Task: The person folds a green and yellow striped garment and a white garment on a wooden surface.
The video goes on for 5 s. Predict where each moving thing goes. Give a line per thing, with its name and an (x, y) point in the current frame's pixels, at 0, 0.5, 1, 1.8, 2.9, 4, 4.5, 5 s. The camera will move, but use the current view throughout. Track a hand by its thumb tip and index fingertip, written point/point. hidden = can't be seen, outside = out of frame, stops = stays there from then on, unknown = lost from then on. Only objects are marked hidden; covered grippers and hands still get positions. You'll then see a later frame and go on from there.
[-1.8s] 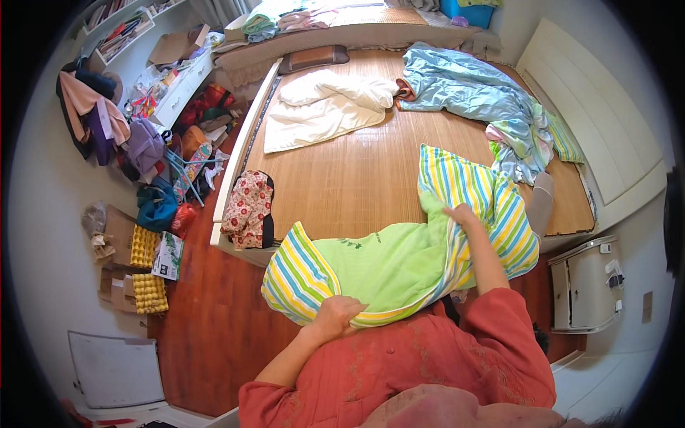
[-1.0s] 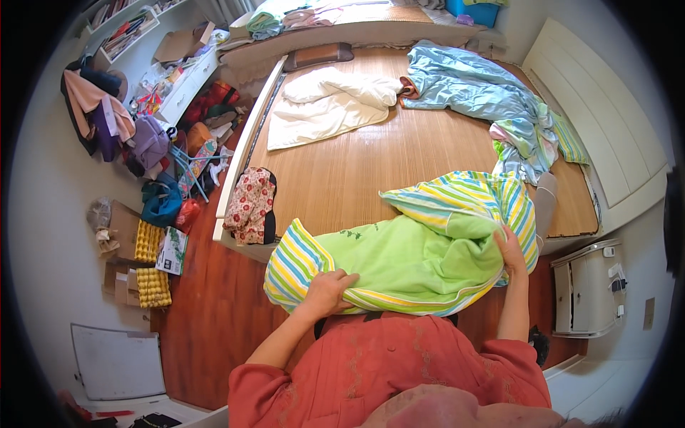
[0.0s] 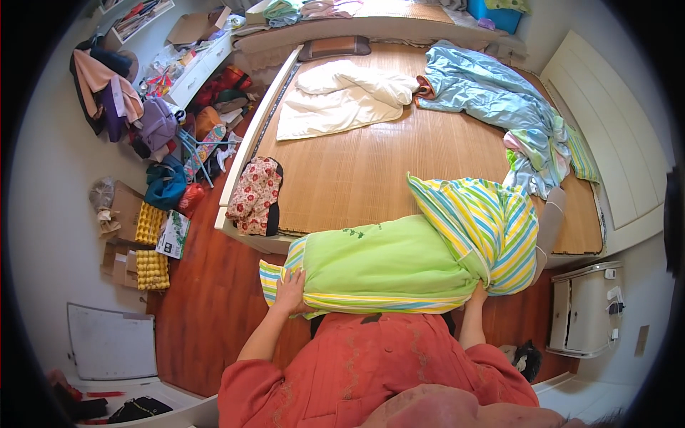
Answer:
green quilt with yellow striped ends: (398, 257) (403, 254) (387, 239) (394, 174) (381, 200) (377, 209) (356, 198) (409, 209)
left hand: (313, 312)/(301, 273) (319, 284)/(309, 273) (249, 228)/(240, 218) (222, 184)/(225, 179) (280, 262)/(288, 260) (273, 267)/(271, 256) (351, 283)/(345, 273) (350, 275)/(345, 266)
right hand: (478, 277)/(483, 273) (491, 250)/(485, 242) (549, 220)/(538, 209) (567, 190)/(561, 180) (478, 256)/(499, 247) (517, 226)/(514, 223) (342, 298)/(325, 290) (572, 236)/(568, 238)

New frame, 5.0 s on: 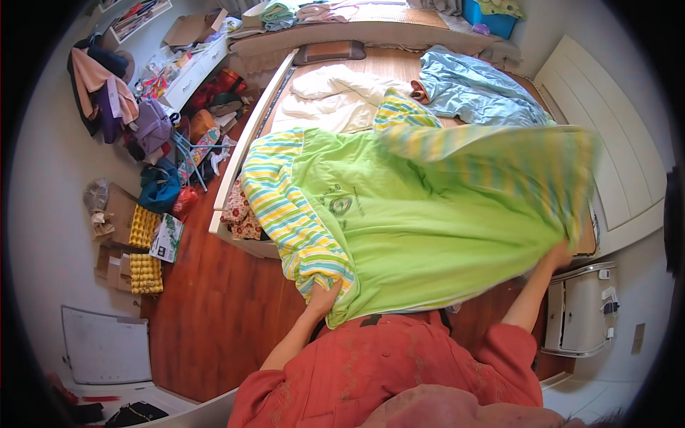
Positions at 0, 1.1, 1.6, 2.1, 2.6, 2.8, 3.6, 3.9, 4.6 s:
green quilt with yellow striped ends: (401, 214) (386, 210) (379, 211) (377, 213) (377, 211) (383, 209) (379, 213) (379, 213) (369, 218)
left hand: (343, 281)/(338, 272) (326, 281)/(317, 265) (323, 307)/(317, 295) (303, 271)/(308, 279) (294, 273)/(293, 262) (285, 270)/(293, 261) (290, 263)/(298, 259) (282, 285)/(288, 278) (298, 295)/(282, 275)
right hand: (564, 237)/(561, 238) (354, 283)/(349, 252) (323, 297)/(313, 277) (320, 281)/(312, 275) (321, 287)/(309, 286) (325, 291)/(313, 289) (318, 324)/(322, 323) (310, 323)/(313, 316) (297, 278)/(290, 277)

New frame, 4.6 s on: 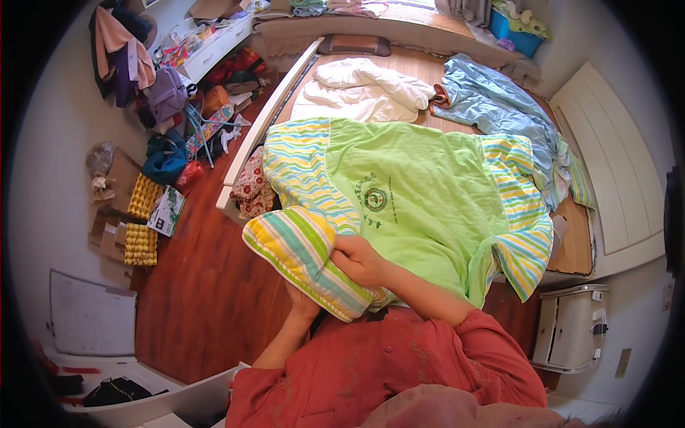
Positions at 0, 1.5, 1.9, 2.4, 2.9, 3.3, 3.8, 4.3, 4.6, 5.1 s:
left hand: (320, 273)/(306, 251) (305, 254)/(305, 253) (305, 247)/(303, 247) (315, 253)/(302, 243) (326, 257)/(322, 256) (318, 275)/(315, 269) (320, 253)/(327, 245) (319, 256)/(325, 250) (302, 253)/(307, 253) (318, 239)/(325, 232)
right hand: (329, 254)/(321, 253) (324, 279)/(322, 257) (332, 267)/(331, 239) (346, 257)/(331, 252) (343, 248)/(342, 243) (336, 279)/(330, 266) (340, 256)/(343, 255) (339, 262)/(337, 255) (347, 262)/(352, 259) (341, 266)/(342, 261)

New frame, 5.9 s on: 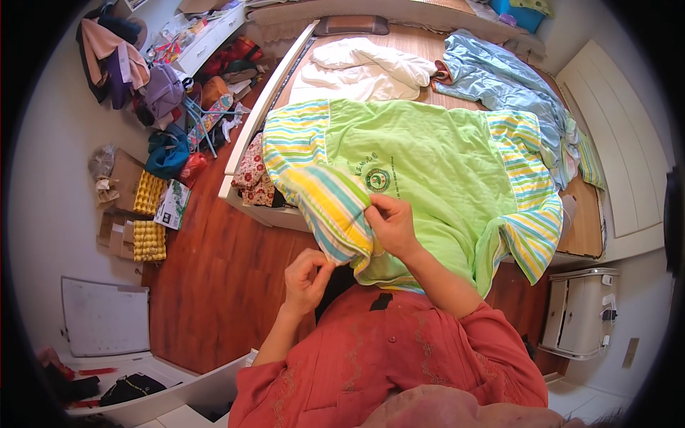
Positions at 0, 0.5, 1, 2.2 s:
green quilt with yellow striped ends: (410, 183) (403, 187) (406, 189) (413, 204)
left hand: (331, 263)/(327, 265) (332, 258)/(332, 235) (236, 226)/(247, 221) (232, 239)/(230, 243)
right hand: (363, 209)/(356, 208) (339, 246)/(327, 228) (388, 286)/(384, 250) (439, 291)/(444, 287)

